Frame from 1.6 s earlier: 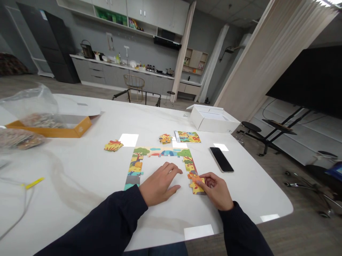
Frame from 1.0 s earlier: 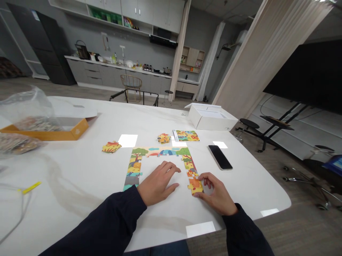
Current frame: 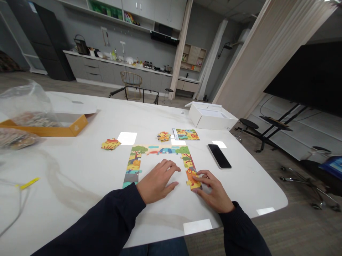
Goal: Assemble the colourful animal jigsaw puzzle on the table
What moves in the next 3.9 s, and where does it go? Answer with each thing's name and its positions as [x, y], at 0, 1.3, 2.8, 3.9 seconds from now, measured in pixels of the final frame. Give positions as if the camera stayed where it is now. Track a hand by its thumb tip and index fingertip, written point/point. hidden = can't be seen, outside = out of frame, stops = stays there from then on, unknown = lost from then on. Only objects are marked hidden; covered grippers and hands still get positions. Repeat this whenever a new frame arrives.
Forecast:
yellow puzzle piece with red leaves: [111, 144] [111, 144] [185, 185] [184, 185]
yellow-green puzzle piece: hidden hidden [119, 145] [112, 144]
left hand: [178, 183]/[182, 175] [114, 149]/[106, 140] [184, 191]/[188, 187] [114, 149]/[110, 139]
right hand: [194, 188]/[192, 179] [201, 178]/[199, 169] [181, 157]/[182, 153] [188, 150]/[188, 151]

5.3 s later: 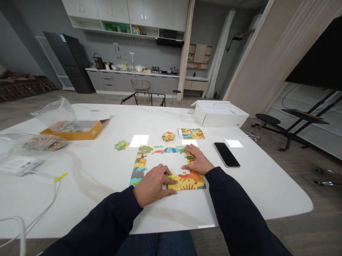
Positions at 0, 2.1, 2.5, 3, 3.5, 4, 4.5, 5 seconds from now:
green tree puzzle piece: [122, 145] [120, 145] [120, 141] [138, 152] [160, 184] [155, 184] stops
teal and green puzzle piece: hidden hidden hidden [118, 145] [118, 145] [118, 145] [136, 152] [151, 185]
left hand: [176, 193]/[178, 183] [125, 149]/[117, 142] [126, 146]/[117, 136] [141, 159]/[140, 152] [159, 193]/[164, 187] [139, 155]/[140, 148] [135, 159]/[132, 148] [146, 193]/[150, 184]

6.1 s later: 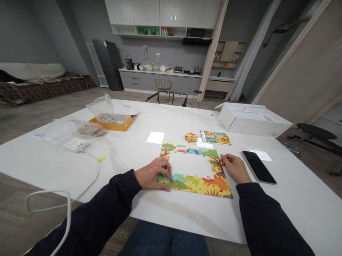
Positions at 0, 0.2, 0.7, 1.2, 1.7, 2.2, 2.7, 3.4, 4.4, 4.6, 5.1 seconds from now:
teal and green puzzle piece: [175, 181] [175, 181] [175, 182] [175, 182] [175, 182] [174, 181] [167, 181] stops
orange and yellow animal puzzle piece: [191, 137] [191, 137] [191, 137] [191, 137] [191, 137] [191, 137] [191, 137] [191, 137] [188, 135] [170, 153] [170, 156]
left hand: [170, 195]/[172, 183] [170, 193]/[172, 183] [170, 194]/[172, 183] [170, 193]/[172, 183] [170, 191]/[172, 182] [171, 182]/[171, 175] [168, 146]/[167, 142] [164, 142]/[165, 136] [164, 143]/[166, 140] [165, 146]/[167, 144] [167, 150]/[166, 146]
right hand: [220, 155]/[221, 162] [220, 155]/[221, 162] [220, 155]/[221, 162] [220, 155]/[222, 162] [220, 155]/[221, 162] [221, 155]/[222, 161] [215, 158]/[218, 154] [208, 153]/[208, 147] [185, 142]/[186, 135] [170, 159]/[170, 150] [171, 163]/[171, 155]

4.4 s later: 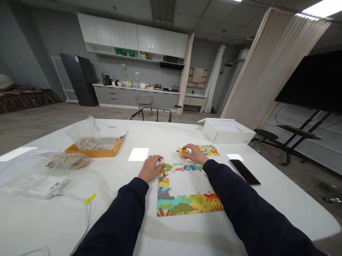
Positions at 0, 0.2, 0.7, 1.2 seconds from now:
orange and yellow animal puzzle piece: [184, 152] [170, 174] [171, 176] [173, 177]
left hand: [163, 164]/[164, 160] [164, 167]/[165, 165] [167, 171]/[165, 166] [169, 174]/[164, 166]
right hand: [182, 159]/[182, 152] [172, 180]/[170, 171] [174, 185]/[172, 176] [182, 167]/[179, 160]

